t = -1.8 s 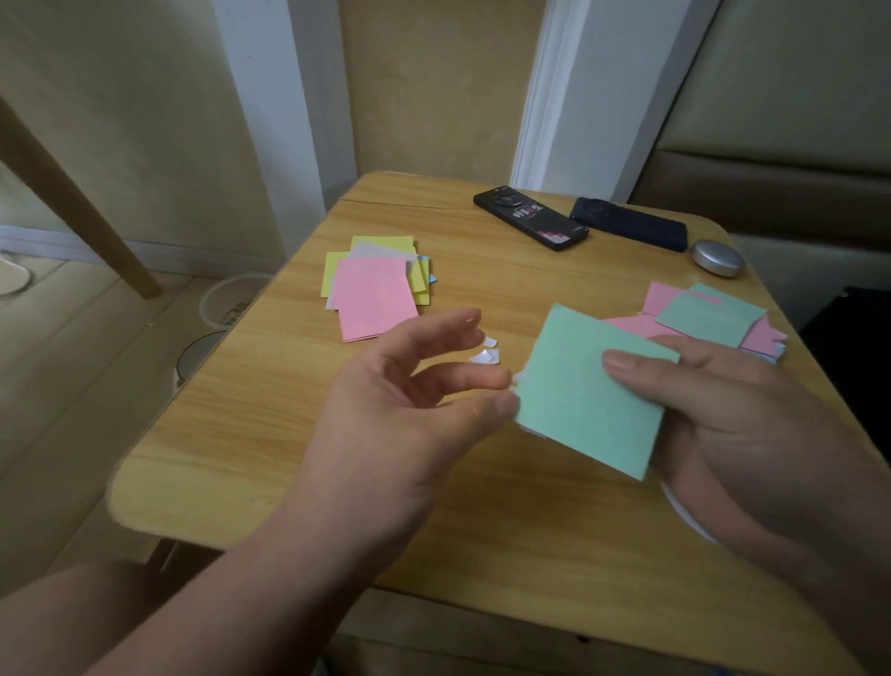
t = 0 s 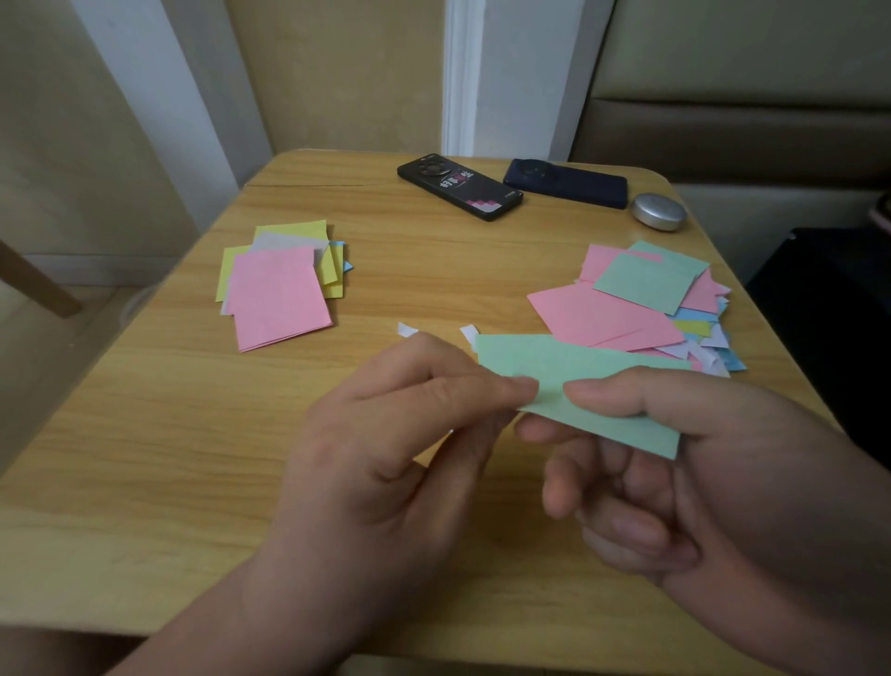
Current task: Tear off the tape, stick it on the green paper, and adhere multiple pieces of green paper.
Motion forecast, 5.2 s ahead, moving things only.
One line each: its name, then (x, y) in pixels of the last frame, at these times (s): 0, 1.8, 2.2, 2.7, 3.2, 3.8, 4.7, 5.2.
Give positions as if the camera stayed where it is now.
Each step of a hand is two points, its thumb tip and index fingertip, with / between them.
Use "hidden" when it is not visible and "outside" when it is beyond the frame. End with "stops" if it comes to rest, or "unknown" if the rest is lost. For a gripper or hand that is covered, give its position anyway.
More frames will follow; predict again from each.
green square paper: (599, 394) (512, 488) (507, 522) (521, 501) stops
white tape roll: (649, 485) (649, 485) (649, 485) (630, 438) (542, 462) (527, 458) (571, 363) (625, 419)
left hand: (493, 402)/(519, 376) (486, 451)/(479, 428) (491, 477)/(477, 444) (515, 435)/(490, 420) (531, 413)/(535, 363) (532, 400)/(543, 373) (399, 285)/(397, 296) (472, 415)/(465, 397)
right hand: (574, 390)/(523, 452) (506, 494)/(543, 499) (614, 442)/(613, 391) (614, 458)/(594, 430) (528, 467)/(503, 388) (512, 446)/(495, 338) (524, 411)/(521, 425) (586, 420)/(572, 359)

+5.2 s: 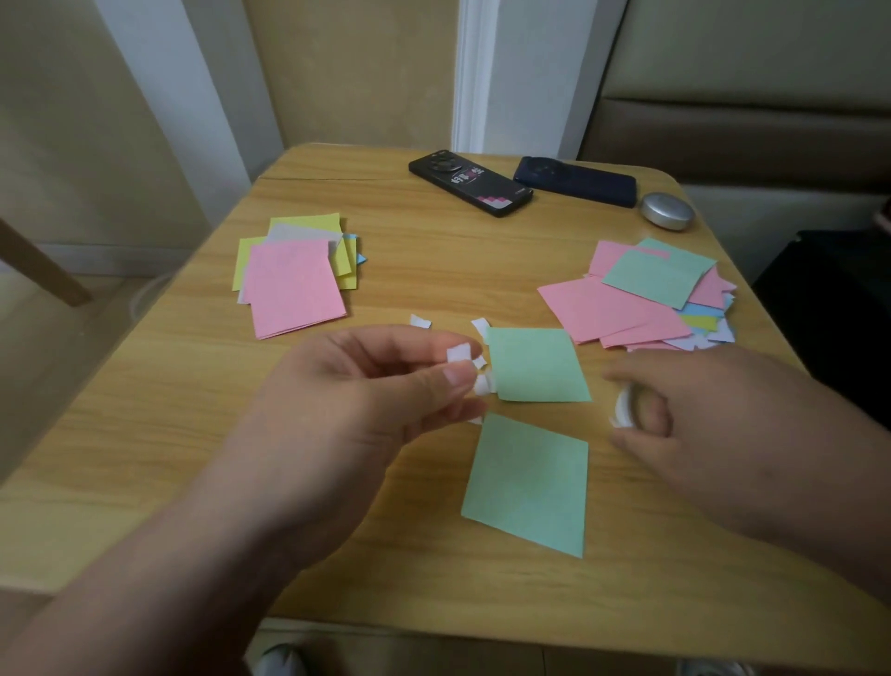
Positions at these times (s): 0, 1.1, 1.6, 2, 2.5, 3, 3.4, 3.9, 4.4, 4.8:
small piece of white tape: (459, 354) (568, 369) (576, 364) (579, 364) (575, 364) (582, 387) (574, 395) (573, 396) (572, 393) (570, 388)
left hand: (490, 400)/(485, 382) (529, 471)/(591, 375) (547, 491)/(603, 374) (548, 487)/(599, 369) (548, 483)/(595, 365) (570, 556)/(618, 395) (550, 550)/(605, 403) (552, 544)/(600, 393) (542, 534)/(603, 392) (535, 525)/(604, 398)
right hand: (597, 410)/(584, 351) (564, 376)/(555, 408) (567, 372)/(554, 396) (578, 385)/(558, 401) (567, 386)/(556, 398) (565, 400)/(585, 408) (582, 407)/(579, 411) (580, 405)/(578, 408) (580, 397)/(578, 407) (566, 386)/(575, 401)

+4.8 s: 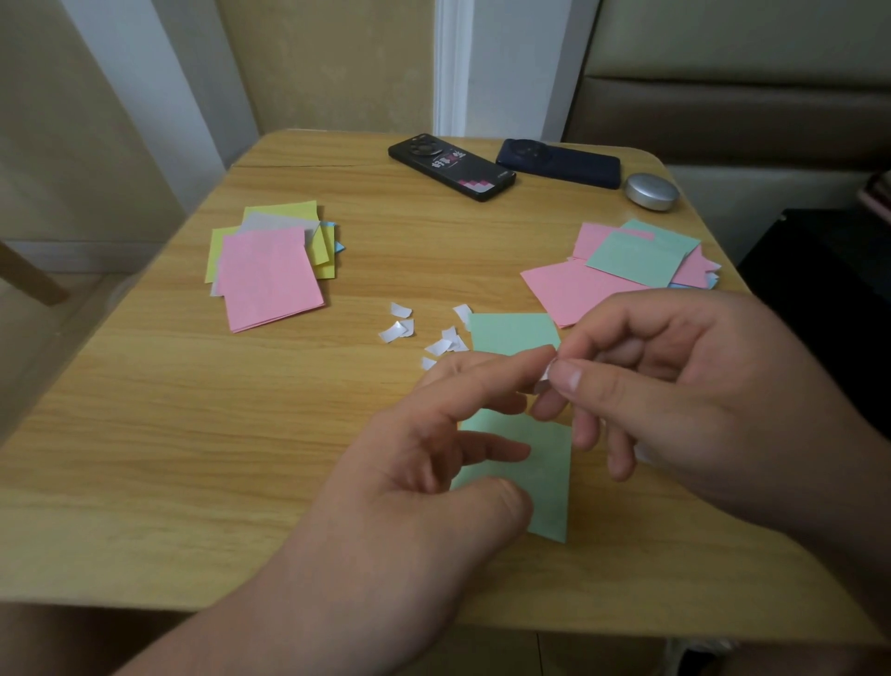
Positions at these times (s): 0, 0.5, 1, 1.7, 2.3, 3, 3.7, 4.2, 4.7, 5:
small piece of white tape: (547, 372) (540, 376) (503, 380) (486, 378) (501, 368) (554, 352) stops
left hand: (514, 513)/(581, 381) (551, 446)/(581, 362) (492, 384)/(525, 374) (485, 383)/(500, 381) (502, 376)/(526, 394) unknown
right hand: (542, 370)/(552, 385) (544, 381)/(546, 383) (536, 400)/(537, 402) (545, 399)/(531, 393) (518, 399)/(529, 424) (548, 371)/(527, 405) (561, 368)/(526, 395) (564, 373)/(529, 392) (564, 373)/(532, 391) (547, 369)/(529, 395)

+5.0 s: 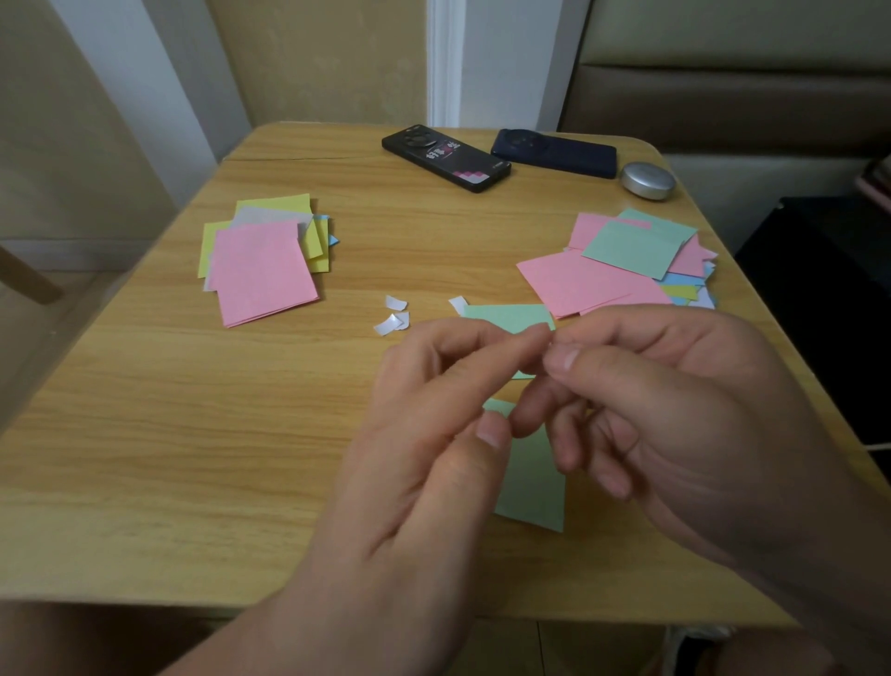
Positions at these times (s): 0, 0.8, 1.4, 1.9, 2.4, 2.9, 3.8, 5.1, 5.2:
green square paper: (523, 471) (523, 471) (523, 471) (523, 471) (523, 471) (523, 471) (523, 471) (539, 474) (553, 375)
small piece of white tape: (550, 339) (554, 340) (552, 346) (539, 371) (517, 365) (515, 385) (554, 322) hidden hidden
left hand: (509, 415)/(569, 360) (493, 419)/(558, 334) (513, 433)/(552, 339) (527, 411)/(559, 374) (515, 385)/(523, 374) (529, 383)/(524, 382) (373, 323)/(429, 345) (495, 418)/(498, 347) (487, 398)/(466, 322)
right hand: (542, 359)/(524, 385) (562, 366)/(531, 394) (562, 361)/(527, 381) (554, 387)/(535, 408) (526, 397)/(509, 419) (494, 399)/(501, 402) (548, 339)/(571, 342) (500, 457)/(501, 401) (526, 382)/(533, 308)

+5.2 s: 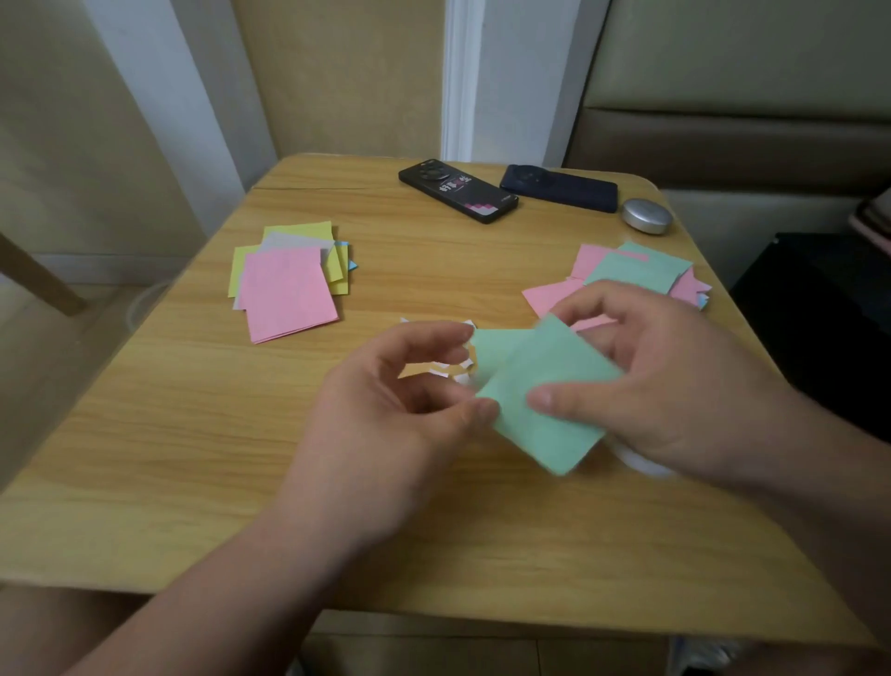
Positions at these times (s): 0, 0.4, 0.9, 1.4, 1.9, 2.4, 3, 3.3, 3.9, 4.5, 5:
green square paper: (553, 393) (550, 364) (558, 378) (571, 376) hidden hidden (507, 471) (526, 476) (538, 478) stops
white tape roll: (643, 453) (643, 453) (643, 453) (643, 453) (643, 453) (643, 453) (643, 453) (647, 419) (598, 433) (540, 430) (541, 430)
left hand: (494, 414)/(476, 344) (479, 414)/(458, 340) (489, 421)/(499, 350) (486, 405)/(520, 383) unknown
right hand: (529, 400)/(537, 333) (518, 390)/(500, 394) (532, 387)/(517, 408) (552, 404)/(542, 439) unknown

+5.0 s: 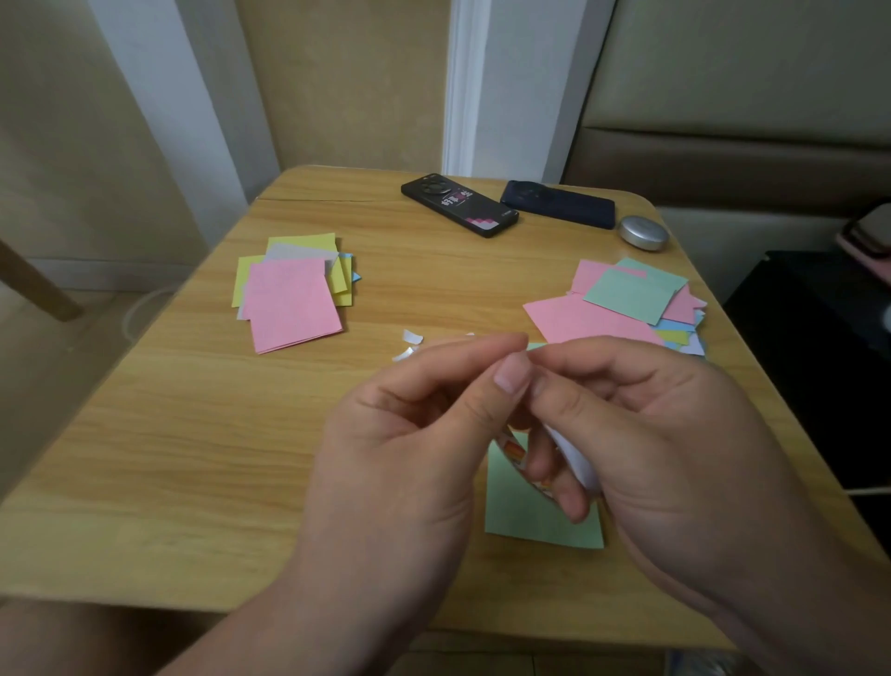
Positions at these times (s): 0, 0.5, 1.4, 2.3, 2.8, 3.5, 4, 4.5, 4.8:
white tape roll: (554, 446) (540, 442) (656, 376) hidden hidden hidden hidden hidden hidden
small piece of white tape: hidden hidden (404, 346) (552, 376) (543, 369) (543, 370) (502, 415) (531, 394) (536, 391)
left hand: (553, 391)/(537, 352) (521, 365)/(521, 351) (420, 378)/(420, 347) (507, 450)/(537, 365) unknown
right hand: (531, 390)/(498, 383) (499, 382)/(491, 392) (626, 385)/(654, 210) (554, 409)/(551, 380) (542, 393)/(538, 369) (545, 390)/(539, 360) (539, 406)/(536, 392) (526, 394)/(528, 429) (533, 394)/(530, 414)

